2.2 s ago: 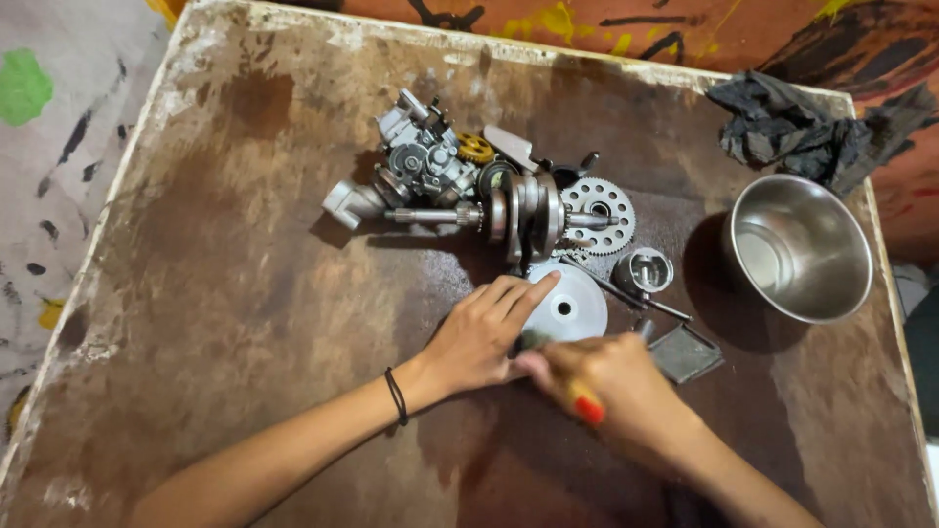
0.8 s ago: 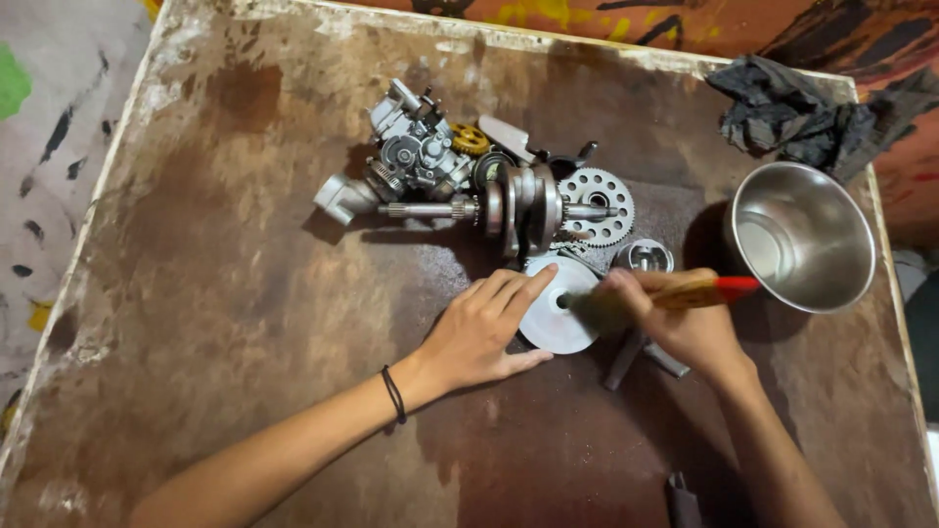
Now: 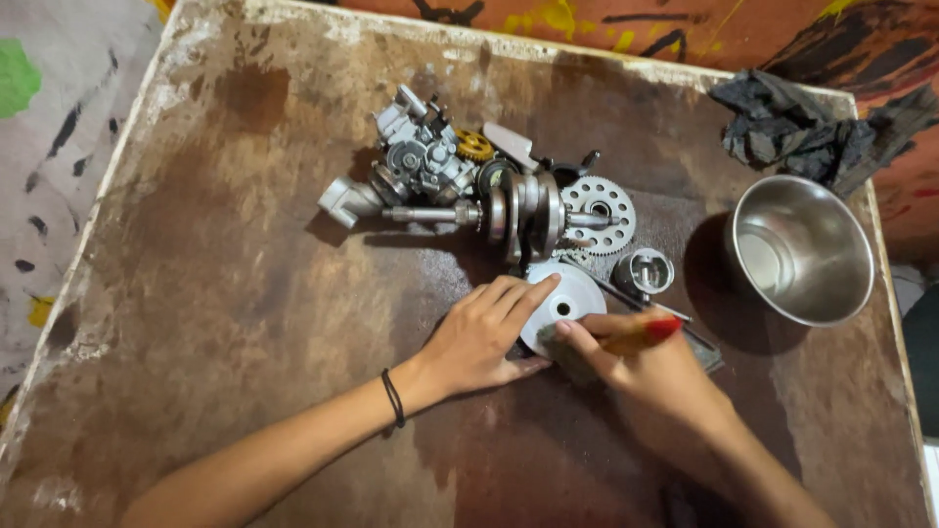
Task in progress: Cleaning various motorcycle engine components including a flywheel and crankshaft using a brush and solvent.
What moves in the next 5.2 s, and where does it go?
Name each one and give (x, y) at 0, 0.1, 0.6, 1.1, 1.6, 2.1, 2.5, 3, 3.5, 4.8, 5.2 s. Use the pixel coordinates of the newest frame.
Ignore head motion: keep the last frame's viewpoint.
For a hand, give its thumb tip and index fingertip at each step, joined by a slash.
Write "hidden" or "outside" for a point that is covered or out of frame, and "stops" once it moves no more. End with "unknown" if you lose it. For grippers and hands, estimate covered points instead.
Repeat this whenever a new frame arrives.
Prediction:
yellow paintbrush with red tip: (616, 342) (645, 290) (632, 347) (660, 274) (635, 278) (614, 303) (607, 280) (604, 303) (594, 288) (617, 311) (612, 289)
left hand: (544, 365)/(552, 272) (546, 364)/(553, 273) (548, 363)/(555, 275) (551, 363)/(556, 273) (546, 364)/(552, 272) (545, 366)/(552, 275) (548, 364)/(540, 282) (553, 376)/(534, 288) (553, 379)/(523, 279) stops
right hand: (582, 317)/(585, 315) (604, 277)/(606, 285) (585, 324)/(586, 318) (614, 269)/(620, 285) (593, 266)/(595, 269) (569, 289)/(573, 285) (561, 272)/(575, 264) (558, 296)/(566, 286) (561, 276)/(573, 272) (570, 303)/(577, 297) (569, 289)/(578, 283)

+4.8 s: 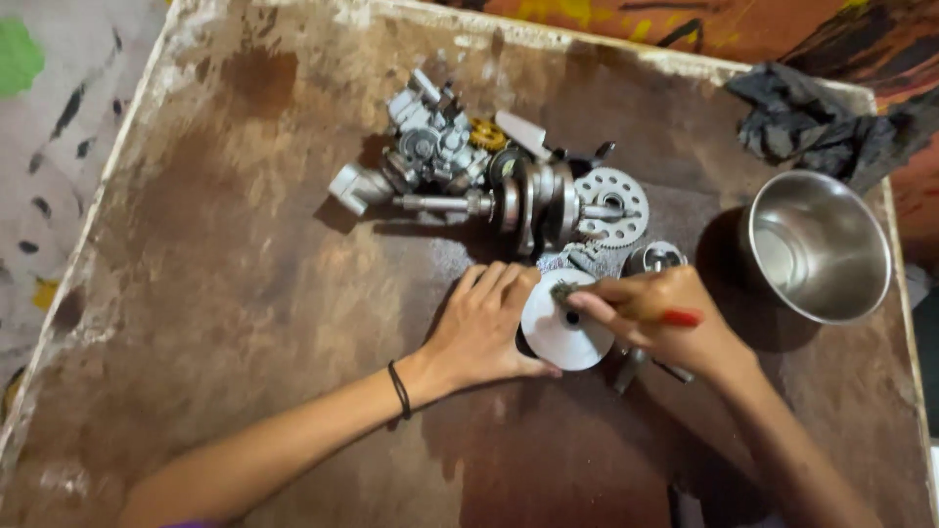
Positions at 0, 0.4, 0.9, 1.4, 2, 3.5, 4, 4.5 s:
yellow paintbrush with red tip: (627, 307) (621, 285) (569, 391) (581, 329) (636, 255) (657, 260) (625, 293) (635, 279)
left hand: (559, 379)/(532, 274) (561, 380)/(533, 274) (542, 346)/(530, 271) (559, 364)/(530, 267) stops
right hand: (579, 298)/(585, 292) (578, 284)/(587, 277) (531, 364)/(536, 340) (540, 328)/(547, 313) (592, 242)/(586, 257) (627, 239)/(613, 262) (595, 268)/(592, 288) (595, 266)/(592, 286)

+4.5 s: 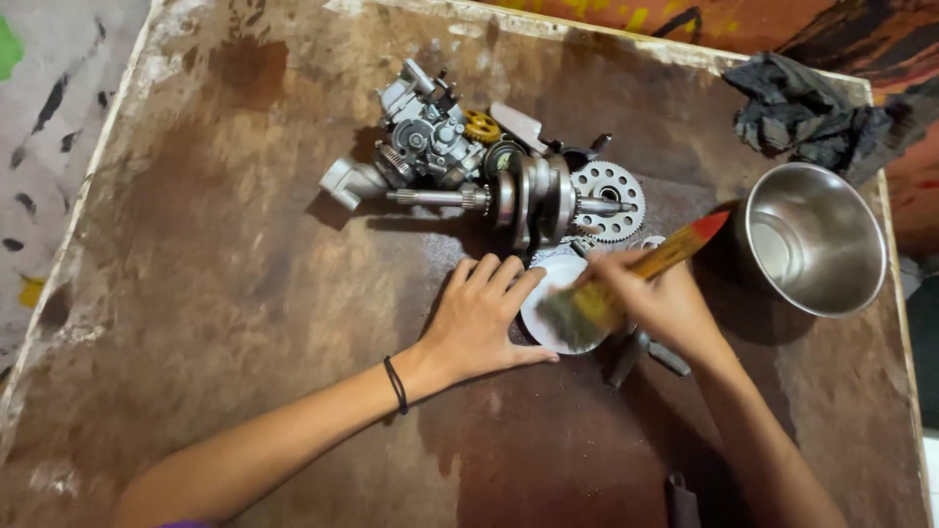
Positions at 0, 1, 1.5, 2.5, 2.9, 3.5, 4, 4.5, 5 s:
yellow paintbrush with red tip: (631, 273) (648, 289) (654, 302) (622, 266) (634, 243) (629, 229) (611, 245) (619, 258) (617, 235)
left hand: (550, 361)/(537, 270) (552, 358)/(534, 268) (552, 357)/(535, 268) (554, 359)/(531, 257) stops
right hand: (591, 259)/(587, 279) (614, 267)/(608, 287) (613, 287)/(611, 301) (593, 242)/(588, 263) (602, 219)/(589, 245) (594, 207)/(591, 231) (589, 216)/(586, 234) (591, 228)/(587, 245) (596, 213)/(588, 234)

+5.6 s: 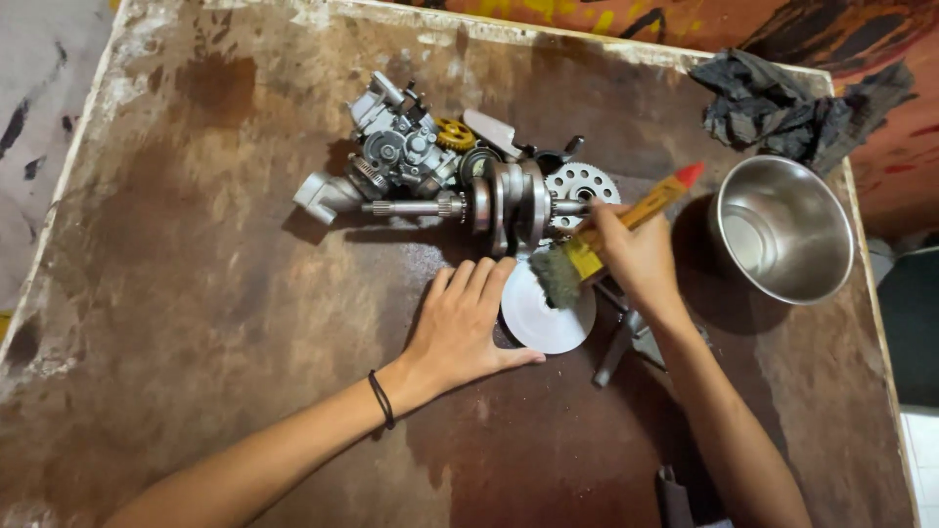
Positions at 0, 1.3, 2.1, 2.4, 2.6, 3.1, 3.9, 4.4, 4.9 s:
yellow paintbrush with red tip: (613, 235) (615, 256) (578, 267) (577, 259) (588, 246) (604, 242) (611, 289) (648, 262) (622, 299)
right hand: (590, 209)/(583, 233) (590, 234)/(582, 260) (559, 237)/(557, 255) (557, 229)/(556, 251) (565, 220)/(558, 245) (590, 218)/(581, 231) (581, 269)/(577, 292) (618, 245)/(602, 267) (598, 274)/(588, 290)

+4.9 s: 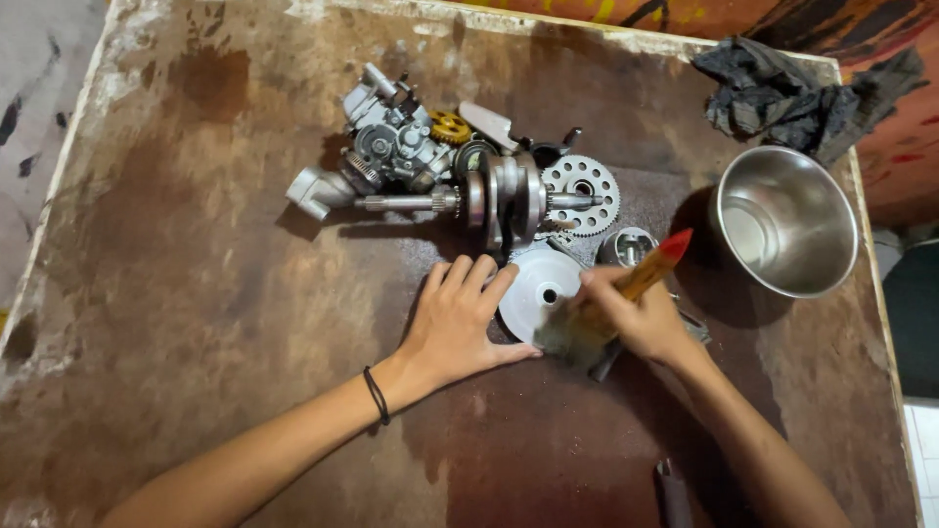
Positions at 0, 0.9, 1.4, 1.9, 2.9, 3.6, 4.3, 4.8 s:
yellow paintbrush with red tip: (619, 295) (632, 285) (604, 247) (542, 371) (587, 354) (604, 298) (602, 326) (607, 301)
right hand: (595, 269)/(585, 285) (599, 247)/(592, 270) (570, 227)/(573, 258) (511, 334)/(528, 324) (532, 345)/(516, 334) (558, 300)/(543, 283) (558, 316)/(543, 302) (563, 305)/(551, 290)

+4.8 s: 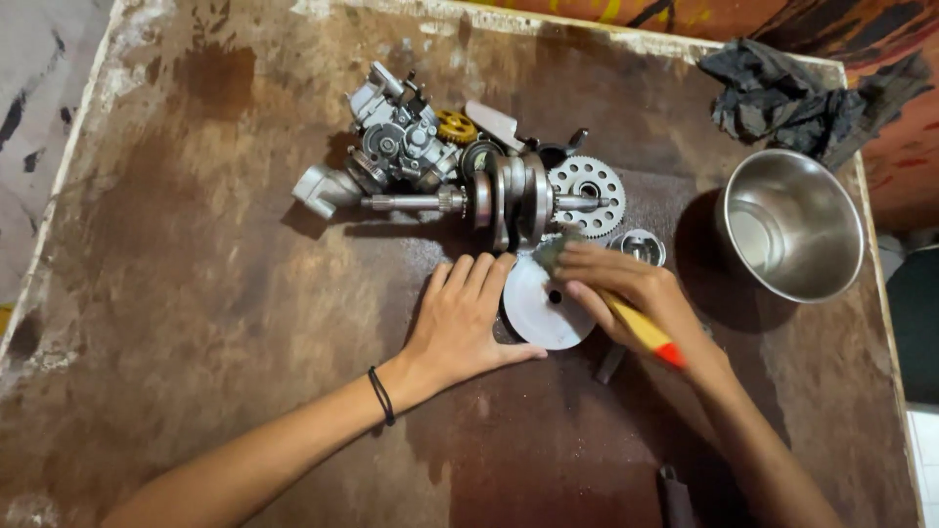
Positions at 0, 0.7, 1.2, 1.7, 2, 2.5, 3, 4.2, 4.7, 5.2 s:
yellow paintbrush with red tip: (612, 302) (606, 341) (622, 320) (600, 375) (605, 379) (629, 309) (607, 391) (616, 414) (656, 366) (662, 379)
right hand: (568, 305)/(556, 289) (555, 334)/(543, 319) (575, 317)/(563, 299) (558, 359)/(544, 349) (563, 359)/(549, 346) (582, 309)/(570, 296) (567, 375)/(551, 360) (577, 386)/(563, 371) (605, 359)/(593, 338) (614, 359)/(598, 343)

